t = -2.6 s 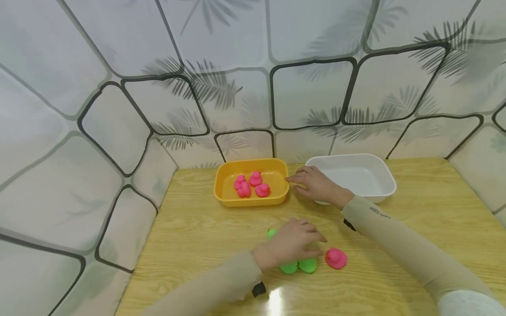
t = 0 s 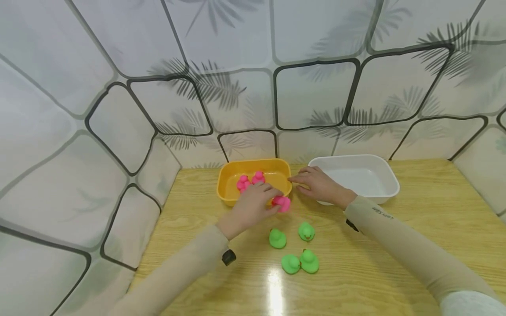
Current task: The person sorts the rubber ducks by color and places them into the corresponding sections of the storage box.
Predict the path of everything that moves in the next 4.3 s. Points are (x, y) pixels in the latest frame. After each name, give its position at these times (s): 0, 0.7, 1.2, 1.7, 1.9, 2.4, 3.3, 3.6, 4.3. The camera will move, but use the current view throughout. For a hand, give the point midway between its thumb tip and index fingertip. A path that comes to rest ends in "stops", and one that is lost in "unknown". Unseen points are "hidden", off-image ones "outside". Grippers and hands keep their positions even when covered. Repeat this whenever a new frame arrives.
pink rubber duck: (282, 204) (247, 182) (233, 176) (231, 182) (232, 192) stops
left hand: (281, 202) (248, 181) (233, 175) (230, 178) (230, 180) (234, 183) (264, 185) (278, 183) (303, 183)
right hand: (293, 185) (293, 185) (293, 184) (293, 184) (293, 184) (293, 185) (300, 186) (303, 191) (311, 212)

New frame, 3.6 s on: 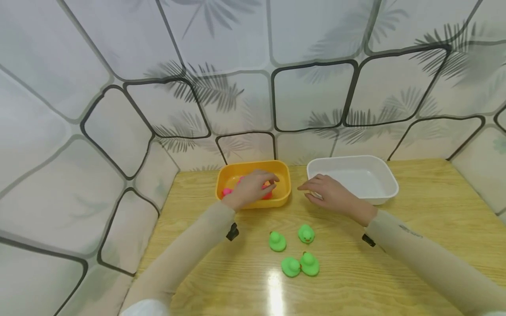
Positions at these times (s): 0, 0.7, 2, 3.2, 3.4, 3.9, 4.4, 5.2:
green rubber duck: (277, 242) (277, 242) (277, 242) (288, 244) (290, 240) (310, 217) (327, 197) (335, 173)
left hand: (277, 185) (302, 185) (304, 186) (305, 187) (306, 188) stops
right hand: (302, 193) (311, 214) (296, 229) (283, 242) (286, 237) (307, 215) (324, 194) (333, 171)

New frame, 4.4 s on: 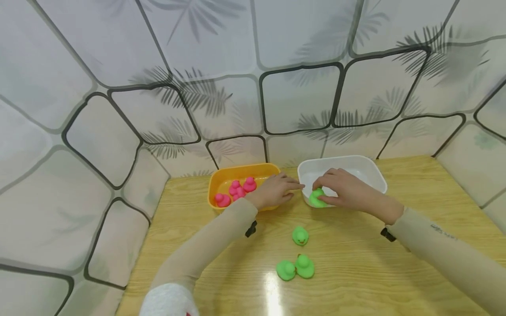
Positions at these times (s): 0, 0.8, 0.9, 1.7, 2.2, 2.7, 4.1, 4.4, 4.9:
green rubber duck: (318, 198) (325, 174) (324, 174) (328, 176) stops
green rubber duck: (300, 236) (300, 236) (300, 236) (300, 236) (300, 236) (300, 236) (302, 238) (307, 240) (318, 231)
right hand: (316, 195) (323, 172) (323, 170) (326, 168) (327, 180) (316, 207) (302, 239) (306, 240) (319, 229)

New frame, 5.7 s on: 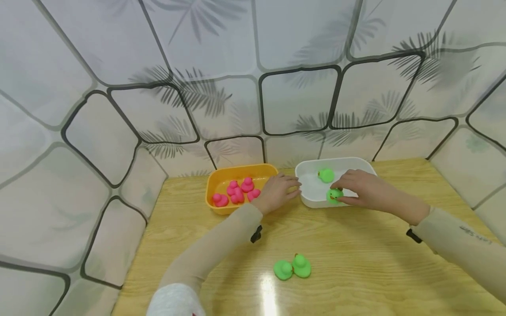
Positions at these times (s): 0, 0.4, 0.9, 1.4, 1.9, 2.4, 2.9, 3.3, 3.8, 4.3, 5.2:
green rubber duck: (334, 197) (340, 180) (347, 166) (350, 161) (350, 162) (310, 193) stops
right hand: (335, 196) (339, 181) (345, 167) (348, 161) (349, 161) (347, 169) (338, 187) (331, 201) (320, 221) (312, 238) (300, 257)

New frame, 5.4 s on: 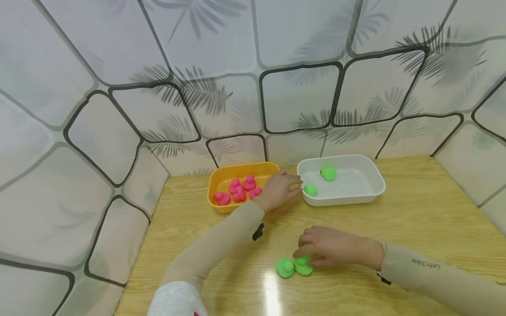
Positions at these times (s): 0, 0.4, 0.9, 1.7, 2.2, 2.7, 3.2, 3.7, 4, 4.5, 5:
green rubber duck: (304, 265) (306, 265) (308, 267) (318, 248) (324, 222) (334, 198) (344, 170) (351, 162) (351, 162) (351, 165) (365, 186)
right hand: (301, 260) (304, 260) (306, 261) (317, 243) (324, 218) (335, 196) (346, 169) (351, 160) (351, 160) (351, 163) (351, 165)

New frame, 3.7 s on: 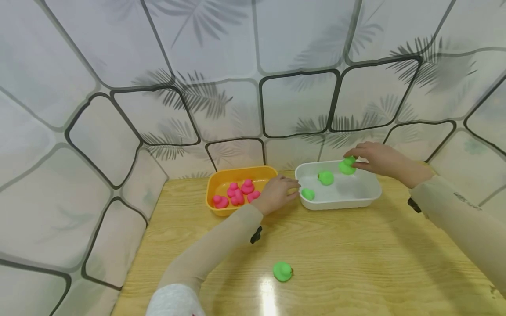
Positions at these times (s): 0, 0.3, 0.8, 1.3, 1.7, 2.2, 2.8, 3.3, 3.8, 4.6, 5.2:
green rubber duck: (348, 166) (348, 165) (348, 169) (362, 189) stops
right hand: (348, 164) (348, 164) (348, 167) (348, 169) (344, 175) (337, 190) (325, 210) (314, 226) (305, 241) (286, 263) (283, 270)

